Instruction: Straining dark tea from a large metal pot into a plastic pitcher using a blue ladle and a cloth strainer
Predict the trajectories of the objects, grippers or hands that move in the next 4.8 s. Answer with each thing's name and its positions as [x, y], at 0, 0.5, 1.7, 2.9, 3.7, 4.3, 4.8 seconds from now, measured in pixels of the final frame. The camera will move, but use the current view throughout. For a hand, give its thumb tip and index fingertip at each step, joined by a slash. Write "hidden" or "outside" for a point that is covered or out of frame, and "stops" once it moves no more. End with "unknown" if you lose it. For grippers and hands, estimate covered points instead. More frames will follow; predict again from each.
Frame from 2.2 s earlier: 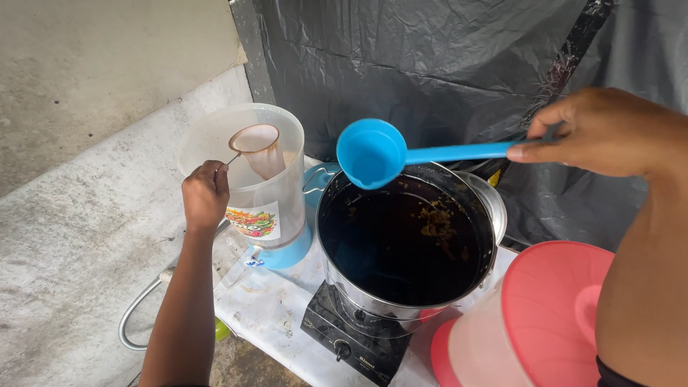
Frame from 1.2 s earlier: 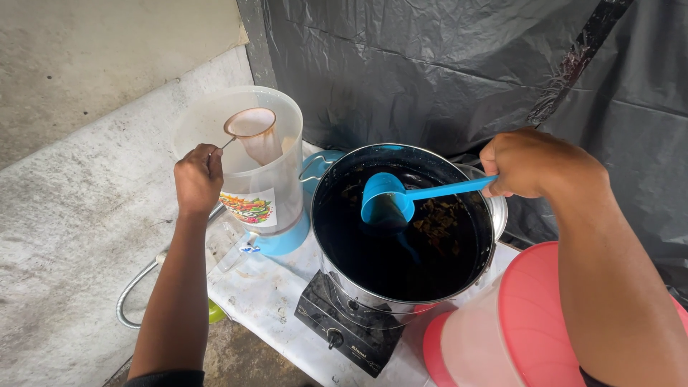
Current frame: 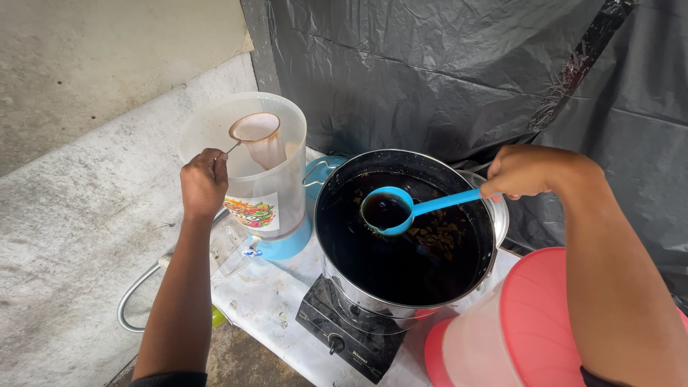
blue plastic ladle: [405, 211] [407, 204] [315, 94] [269, 90] [263, 96] stops
right hand: [492, 195]/[508, 198] [493, 188]/[519, 200] [392, 105]/[416, 106] [323, 101]/[340, 104] [314, 115]/[329, 115] [313, 114]/[329, 111] [317, 111]/[325, 98]

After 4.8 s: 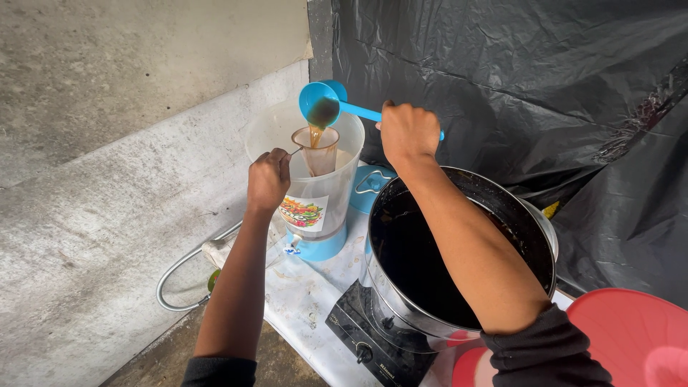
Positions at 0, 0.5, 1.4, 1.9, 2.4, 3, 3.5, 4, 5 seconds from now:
blue plastic ladle: [337, 105] [336, 103] [357, 94] [477, 182] [478, 215] [453, 222] [444, 238] [458, 221] [444, 178]
right hand: [385, 124]/[394, 112] [392, 124]/[395, 108] [429, 131]/[436, 123] [597, 190]/[595, 188] [564, 222]/[566, 222] [535, 240]/[533, 237] [522, 244]/[520, 233] [549, 223]/[551, 225] [551, 199]/[558, 210]

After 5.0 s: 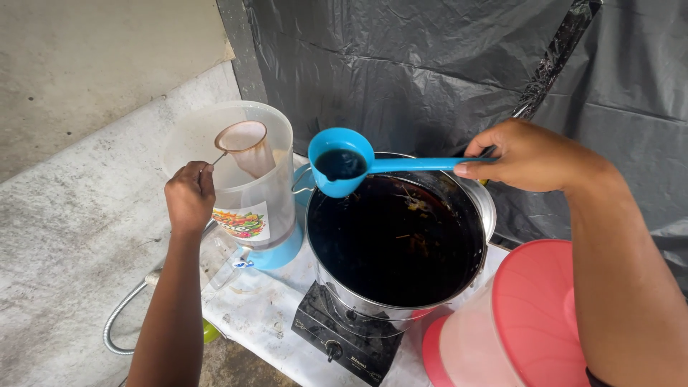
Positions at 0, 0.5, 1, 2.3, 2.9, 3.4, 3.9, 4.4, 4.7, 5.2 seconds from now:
blue plastic ladle: [362, 164] [313, 121] [264, 91] [255, 93] [248, 94] [242, 99] [250, 98] [346, 147] [401, 175] [416, 209]
right hand: [458, 170]/[468, 178] [396, 135]/[406, 135] [327, 111]/[336, 114] [309, 118]/[316, 98] [308, 120]/[310, 97] [306, 125]/[306, 103] [322, 129]/[329, 110] [433, 157]/[445, 152] [502, 180]/[507, 175] [519, 208]/[533, 216]

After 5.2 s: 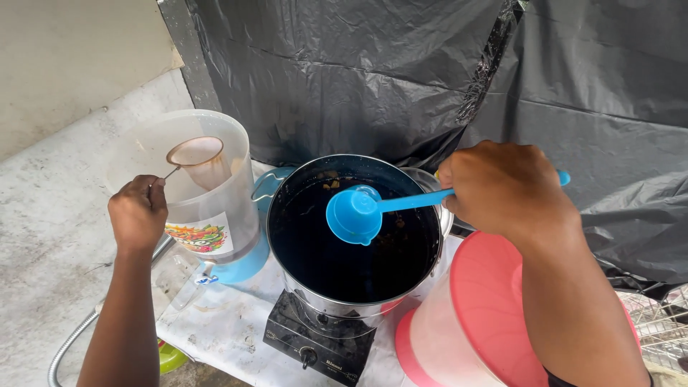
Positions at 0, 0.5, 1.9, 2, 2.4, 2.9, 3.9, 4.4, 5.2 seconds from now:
blue plastic ladle: [372, 209] [366, 203] [351, 209] [352, 208] [357, 206] [349, 185] [287, 136] [208, 108] [196, 112]
right hand: [464, 201]/[476, 207] [458, 198]/[438, 206] [429, 198]/[426, 198] [433, 195]/[433, 198] [444, 186]/[445, 196] [433, 175]/[432, 183] [368, 124]/[382, 132] [285, 104]/[291, 110] [254, 118]/[265, 117]

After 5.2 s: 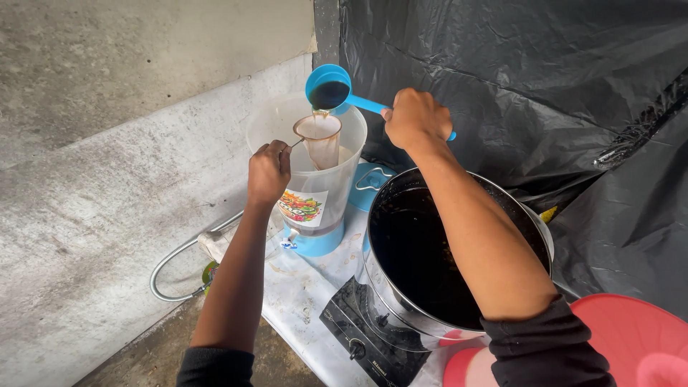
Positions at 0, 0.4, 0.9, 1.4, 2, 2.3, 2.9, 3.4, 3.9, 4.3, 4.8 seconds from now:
blue plastic ladle: [343, 95] [339, 100] [341, 102] [340, 106] [343, 105] [340, 104] [355, 91] [416, 117] [449, 184] [469, 205] [467, 206]
cloth strainer with wire handle: [319, 135] [318, 138] [318, 138] [318, 140] [319, 141] [320, 141] [319, 140] [320, 136] [319, 132] [319, 129] [316, 121]
left hand: [287, 149]/[287, 152] [285, 149]/[286, 152] [286, 149]/[286, 152] [285, 149]/[286, 152] [285, 149]/[286, 153] [285, 149]/[286, 153] [286, 149]/[287, 153] [283, 149]/[286, 151] [282, 148]/[284, 150] [280, 145]/[283, 151] [277, 137]/[280, 141]
right hand: [391, 111]/[399, 112] [389, 116]/[396, 115] [390, 122]/[398, 119] [388, 124]/[397, 112] [395, 130]/[404, 114] [393, 132]/[403, 116] [426, 122]/[435, 116] [494, 150]/[506, 151] [553, 191]/[562, 204] [563, 203]/[573, 213] [559, 203]/[578, 220]

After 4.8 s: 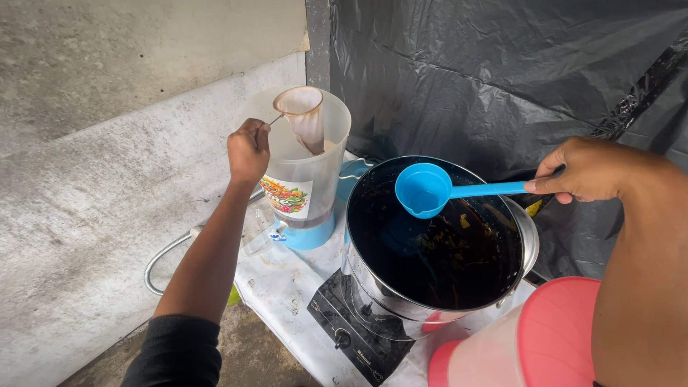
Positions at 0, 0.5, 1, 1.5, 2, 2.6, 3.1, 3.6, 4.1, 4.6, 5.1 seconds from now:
blue plastic ladle: [443, 191] [441, 191] [437, 194] [436, 196] [436, 197] [434, 195] [433, 196] [433, 194] [434, 192] [433, 192] [429, 198]
cloth strainer with wire handle: [301, 112] [296, 88] [295, 88] [292, 103] [300, 118] [298, 132] [292, 134] [280, 130] [281, 139] [295, 103] [296, 103]
left hand: [263, 126]/[266, 131] [253, 100]/[256, 106] [255, 101]/[255, 106] [258, 121]/[256, 126] [269, 138]/[267, 144] [271, 159]/[273, 162] [259, 179]/[268, 176] [261, 180]/[263, 171] [267, 169]/[269, 171] [274, 120]/[272, 128] [272, 121]/[267, 128]
right hand: [528, 186]/[547, 203] [524, 186]/[541, 203] [519, 188]/[542, 205] [511, 189]/[528, 204] [514, 202]/[529, 206] [514, 199]/[525, 207] [508, 199]/[523, 208] [510, 198]/[523, 208] [511, 197]/[531, 208] [509, 196]/[536, 205] [505, 199]/[528, 210]

